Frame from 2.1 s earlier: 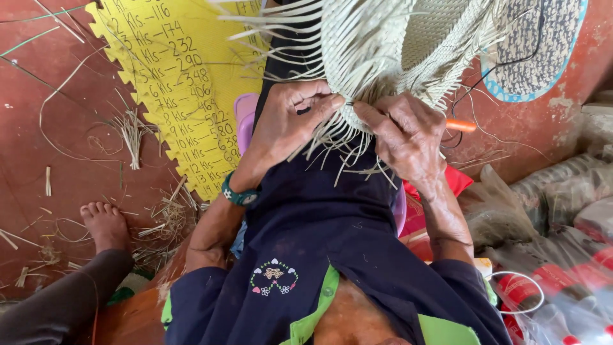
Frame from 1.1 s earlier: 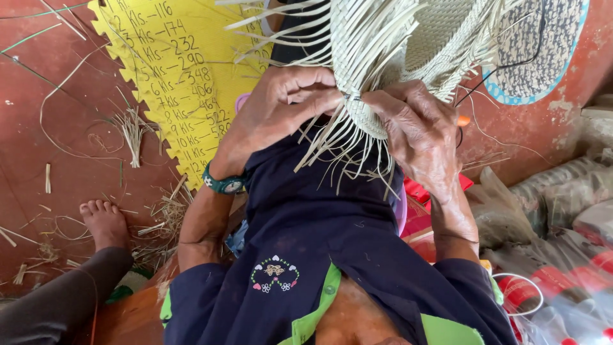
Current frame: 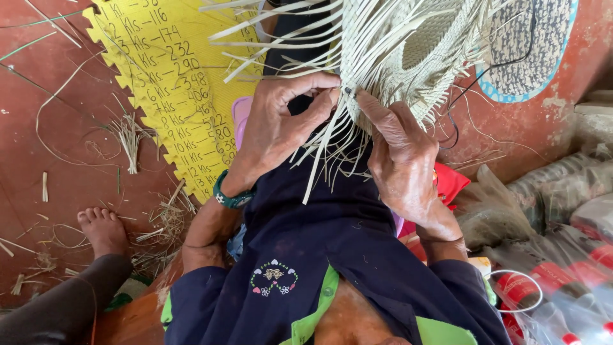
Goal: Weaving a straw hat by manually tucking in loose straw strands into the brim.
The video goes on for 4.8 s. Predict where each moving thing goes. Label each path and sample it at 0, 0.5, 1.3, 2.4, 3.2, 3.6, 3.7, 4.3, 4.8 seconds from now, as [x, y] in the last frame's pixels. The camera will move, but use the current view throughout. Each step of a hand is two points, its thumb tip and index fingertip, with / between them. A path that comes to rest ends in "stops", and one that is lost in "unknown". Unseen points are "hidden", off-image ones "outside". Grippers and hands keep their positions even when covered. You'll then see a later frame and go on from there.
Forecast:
woven straw hat: [407, 53] [412, 52] [411, 49] [415, 48] [415, 42] [418, 45] [419, 45] [417, 46] [411, 46]
orange-handled metal weaving tool: [433, 172] [475, 169] [462, 140] [457, 122] [466, 118] [465, 116] [465, 117] [461, 121] [458, 122]
left hand: [332, 96]/[347, 88] [348, 95]/[346, 97] [348, 112]/[353, 102] [341, 119]/[352, 111] [348, 99]/[349, 87] [344, 101]/[347, 88] [343, 103]/[346, 91] [348, 105]/[345, 91] [358, 104]/[343, 94]
right hand: [381, 116]/[361, 96] [418, 116]/[365, 91] [390, 114]/[374, 108] [371, 108]/[371, 108] [374, 98]/[376, 96] [376, 101]/[377, 98] [377, 101]/[377, 98] [376, 101]/[376, 98] [376, 104]/[375, 105]

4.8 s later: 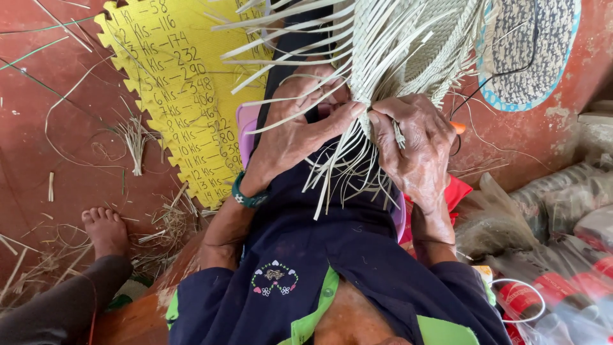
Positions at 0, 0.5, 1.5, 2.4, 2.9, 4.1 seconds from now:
woven straw hat: [412, 53] [415, 59] [410, 63] [401, 65] [404, 70] [390, 54]
orange-handled metal weaving tool: [457, 127] [477, 141] hidden [363, 126] [368, 129] [384, 74]
left hand: [359, 109]/[345, 98] [360, 114]/[365, 109] [354, 113]/[349, 103] [341, 125]/[334, 118] [340, 113]/[335, 114] [327, 116]/[318, 128]
right hand: [377, 109]/[377, 110] [407, 119]/[382, 110] [423, 133]/[405, 109] [357, 125]/[370, 109] [365, 123]/[370, 131] [353, 70]/[364, 83]

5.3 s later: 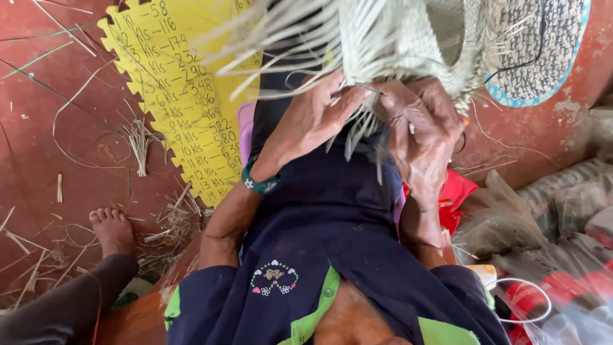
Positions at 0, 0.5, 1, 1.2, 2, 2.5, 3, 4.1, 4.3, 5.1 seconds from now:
woven straw hat: [407, 43] [398, 55] [401, 55] [411, 58] [391, 43] [407, 30] [418, 35] [425, 50] [427, 48] [429, 41]
orange-handled metal weaving tool: [370, 89] [467, 133] [461, 137] [457, 147] [447, 156] [469, 116] [483, 152] [483, 117] [482, 106] [501, 106]
left hand: [367, 89]/[364, 78] [324, 101]/[335, 86] [314, 90]/[316, 74] [318, 94]/[324, 74] [357, 78]/[347, 86] [366, 60]/[354, 69] [394, 72]/[391, 67] [403, 72]/[399, 75] [405, 62]/[386, 77] [415, 57]/[385, 74]
right hand: [394, 94]/[381, 89] [389, 111]/[377, 100] [382, 101]/[350, 88] [382, 108]/[348, 93] [394, 103]/[372, 83] [403, 79]/[387, 60] [440, 97]/[407, 66] [432, 86]/[418, 77] [430, 81]/[418, 70] [441, 83]/[416, 66]

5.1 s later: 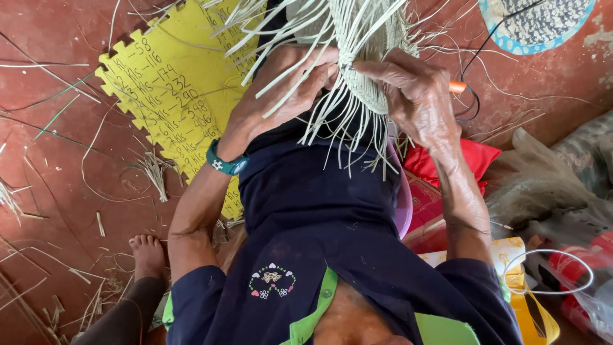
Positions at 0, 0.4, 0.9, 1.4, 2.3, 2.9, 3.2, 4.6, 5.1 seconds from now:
woven straw hat: [359, 40] [353, 37] [341, 27] [343, 24] [334, 26] stops
orange-handled metal weaving tool: [457, 87] [438, 82] [420, 93] [414, 90] [412, 87] [410, 85] [316, 57] [317, 58] [321, 54]
left hand: [337, 67]/[323, 84] [326, 67]/[314, 77] [317, 62]/[325, 55] [310, 72]/[314, 63] [311, 72]/[314, 52] [308, 64]/[313, 53] [309, 60]/[314, 49] [312, 60]/[314, 54] [319, 61]/[318, 51]
right hand: [392, 75]/[358, 66] [370, 64]/[355, 64] [347, 59]/[345, 62] [354, 64]/[351, 68] [342, 62]/[340, 62] [340, 62]/[337, 62] [344, 62]/[340, 61] stops

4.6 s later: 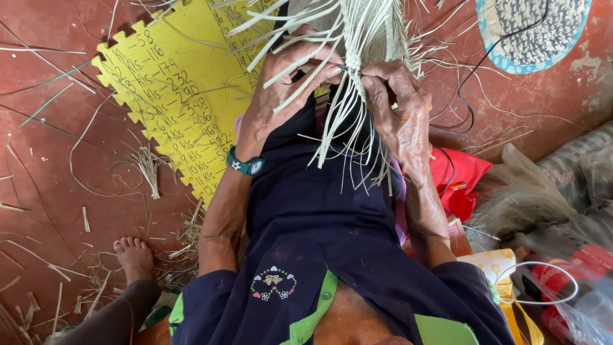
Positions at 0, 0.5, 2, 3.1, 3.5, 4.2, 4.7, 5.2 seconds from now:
woven straw hat: [364, 36] [362, 36] [394, 26] outside outside [401, 49] [407, 52] [398, 55]
orange-handled metal weaving tool: [343, 67] [347, 63] [374, 69] [504, 99] [560, 99] [467, 140] hidden hidden
left hand: [339, 69]/[341, 63] [345, 71]/[344, 60] [371, 66]/[371, 65] [391, 47]/[398, 5] [482, 34]/outside [342, 85]/[378, 81] [349, 78]/[387, 85] [348, 61]/[357, 58]
right hand: [368, 74]/[367, 75] [371, 73]/[368, 72] [398, 77]/[397, 76] [430, 61]/[427, 46] [490, 62]/[492, 36] [401, 94]/[397, 77] [417, 111]/[407, 82] [461, 110]/[453, 94]

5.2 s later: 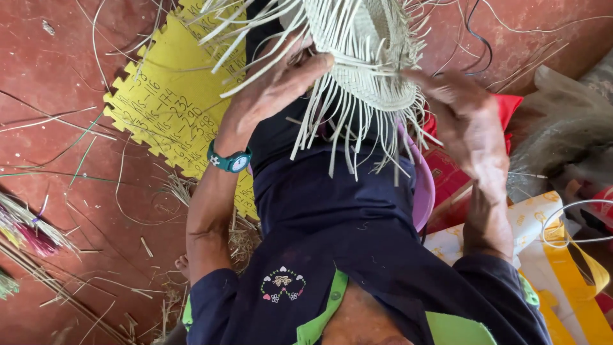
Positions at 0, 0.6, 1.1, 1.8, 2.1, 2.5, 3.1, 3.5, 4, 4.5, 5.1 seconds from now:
woven straw hat: [359, 50] [362, 44] [361, 43] [359, 36] [360, 38] [359, 40] [356, 37] [353, 32] [352, 32] [356, 36] [349, 38]
orange-handled metal weaving tool: hidden [465, 102] [472, 107] [493, 90] [462, 94] [452, 92] [448, 95] [363, 63] [358, 63] [481, 91] [447, 68]
left hand: [311, 71]/[319, 66] [325, 66]/[339, 61] [322, 66]/[323, 63] [345, 69]/[337, 71] [345, 64]/[339, 68] [343, 62]/[343, 64] [346, 70]/[344, 73] [348, 69]/[351, 62] [342, 64]/[338, 70] [336, 65]/[330, 68] [336, 60]/[331, 62]
right hand: [436, 93]/[423, 80] [392, 83]/[362, 70] [407, 84]/[367, 62] [398, 56]/[364, 53] [374, 74]/[384, 85] [387, 66]/[372, 61] [385, 70]/[371, 66] [384, 62]/[377, 62] [376, 63]/[374, 65] [398, 66]/[369, 57] [372, 64]/[357, 60]

